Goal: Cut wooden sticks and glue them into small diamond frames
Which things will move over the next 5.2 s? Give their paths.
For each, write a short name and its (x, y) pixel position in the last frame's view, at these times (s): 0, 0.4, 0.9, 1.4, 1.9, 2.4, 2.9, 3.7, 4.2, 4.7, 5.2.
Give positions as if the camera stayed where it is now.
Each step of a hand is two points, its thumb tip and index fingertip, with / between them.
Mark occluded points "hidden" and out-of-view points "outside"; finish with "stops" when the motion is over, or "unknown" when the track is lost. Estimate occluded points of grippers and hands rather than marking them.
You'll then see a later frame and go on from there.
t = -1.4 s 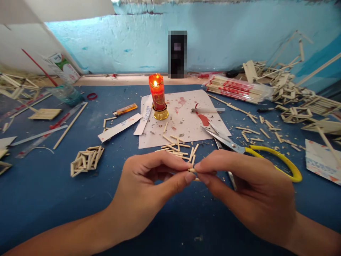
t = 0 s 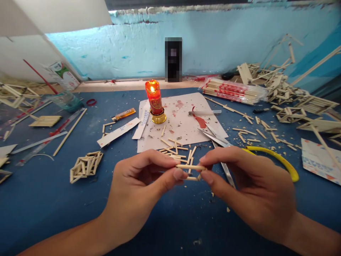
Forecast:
small wooden stick diamond frame: (191, 172) (193, 174) (191, 178) (191, 179) (194, 177) (200, 186) (205, 210) (204, 196) (210, 206) (221, 198) (216, 204)
left hand: (186, 171)/(178, 170) (188, 174)/(182, 173) (192, 179)/(189, 179) (190, 183)/(188, 180) (189, 176)/(182, 174) (191, 181)/(190, 175) (194, 193)/(190, 182) (193, 184)/(186, 168) (193, 187)/(187, 188) (178, 164)/(179, 166) (184, 183)/(175, 184)
right hand: (203, 170)/(201, 168) (201, 176)/(198, 171) (202, 177)/(191, 182) (202, 180)/(193, 184) (202, 176)/(199, 166) (218, 203)/(198, 157) (185, 198)/(176, 199) (185, 192)/(187, 213) (189, 201)/(182, 211) (197, 191)/(190, 202) (194, 199)/(190, 207)

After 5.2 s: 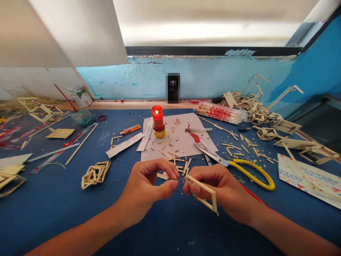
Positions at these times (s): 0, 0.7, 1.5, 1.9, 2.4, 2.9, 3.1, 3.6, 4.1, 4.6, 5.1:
small wooden stick diamond frame: (202, 194) (199, 187) (199, 189) (204, 193) (208, 194) (207, 194) (204, 195) (203, 192) (203, 196) (203, 196) (200, 198)
left hand: (181, 182)/(175, 183) (177, 170)/(178, 174) (174, 169)/(179, 179) (173, 172)/(178, 177) (178, 180)/(177, 181) (173, 172)/(179, 180) (171, 170)/(179, 181) (182, 186)/(184, 187) (179, 178)/(185, 182) (184, 186)/(183, 185) (187, 191)/(184, 185)
right hand: (188, 190)/(185, 199) (188, 190)/(182, 193) (187, 188)/(181, 195) (190, 191)/(184, 199) (192, 191)/(188, 201) (191, 191)/(189, 203) (190, 193)/(185, 203) (190, 193)/(184, 198) (188, 192)/(185, 204) stops

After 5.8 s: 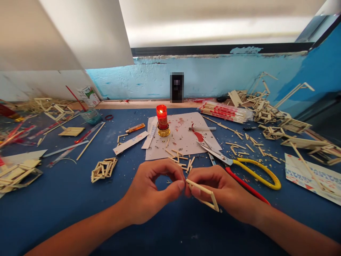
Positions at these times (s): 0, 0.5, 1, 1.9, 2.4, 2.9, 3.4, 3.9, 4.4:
small wooden stick diamond frame: (202, 195) (213, 190) (210, 188) (210, 187) (214, 189) (189, 193) (187, 187) (197, 192) (205, 191)
left hand: (186, 182)/(183, 187) (181, 165)/(182, 172) (180, 161)/(177, 163) (179, 165)/(175, 160) (159, 143)/(158, 139) (184, 188)/(188, 189) (184, 187)/(184, 170) (189, 182)/(189, 179) (192, 187)/(190, 186)
right hand: (188, 188)/(185, 200) (198, 183)/(193, 196) (196, 182)/(193, 195) (195, 181)/(191, 192) (199, 186)/(190, 195) (197, 192)/(194, 192) (196, 192)/(197, 193) (193, 178)/(190, 183) (191, 174)/(189, 191)

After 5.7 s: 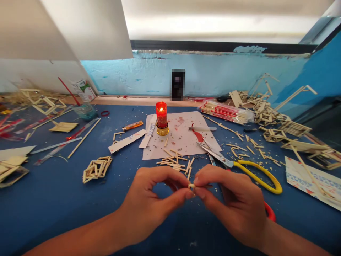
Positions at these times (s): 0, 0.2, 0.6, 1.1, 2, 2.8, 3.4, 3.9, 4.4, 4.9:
small wooden stick diamond frame: (193, 191) (193, 192) (193, 193) (203, 199) (209, 199) (207, 190) (218, 197) (213, 195) (209, 196) (207, 194)
left hand: (193, 193)/(192, 191) (192, 195)/(193, 190) (192, 193)/(195, 193) (197, 193)/(195, 188) (194, 188)/(196, 186) (192, 186)/(196, 188) (179, 172)/(181, 178) (192, 191)/(194, 185) (195, 192)/(196, 182) (194, 190)/(191, 185)
right hand: (197, 190)/(195, 190) (196, 190)/(195, 191) (197, 188)/(195, 191) (220, 169)/(200, 176) (189, 186)/(189, 201) (192, 185)/(191, 201) (200, 191)/(198, 210) (195, 189)/(192, 203) (190, 186)/(190, 200) (190, 185)/(186, 193)

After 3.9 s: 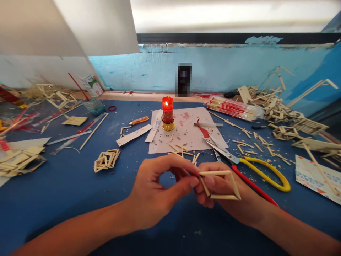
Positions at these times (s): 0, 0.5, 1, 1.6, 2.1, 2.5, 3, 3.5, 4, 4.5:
small wooden stick diamond frame: (220, 185) (216, 186) (213, 184) (207, 178) (210, 180) (211, 179) (201, 181) (199, 175) (198, 178) (199, 180)
left hand: (198, 181)/(201, 175) (201, 182)/(203, 172) (200, 180)/(197, 175) (195, 173)/(192, 168) (197, 173)/(191, 167) (200, 176)/(192, 169) (194, 178)/(194, 174) (199, 178)/(199, 172) (197, 184)/(201, 181) (197, 181)/(203, 177)
right hand: (202, 179)/(197, 192) (197, 176)/(195, 190) (196, 175)/(192, 183) (214, 161)/(200, 167) (202, 184)/(194, 175) (200, 186)/(190, 174) (207, 175)/(202, 167) (201, 173)/(202, 170) (203, 179)/(199, 178) (202, 177)/(200, 176)

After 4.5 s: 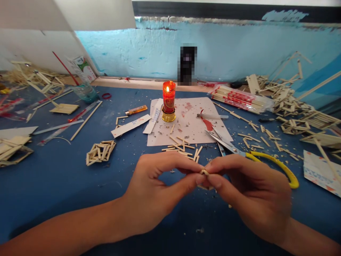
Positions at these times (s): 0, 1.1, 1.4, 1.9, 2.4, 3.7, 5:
small wooden stick diamond frame: (205, 179) (205, 171) (207, 172) (208, 163) (208, 159) (204, 171) (182, 151)
left hand: (203, 179)/(211, 176) (202, 173)/(205, 173) (200, 173)/(204, 175) (198, 165)/(199, 164) (201, 166)/(200, 162) (205, 170)/(204, 165) (188, 138)/(187, 145)
right hand: (208, 175)/(206, 175) (207, 172)/(207, 165) (211, 174)/(210, 166) (230, 160)/(223, 153) (216, 162)/(214, 158) (209, 165)/(208, 164) (201, 118)/(204, 118)

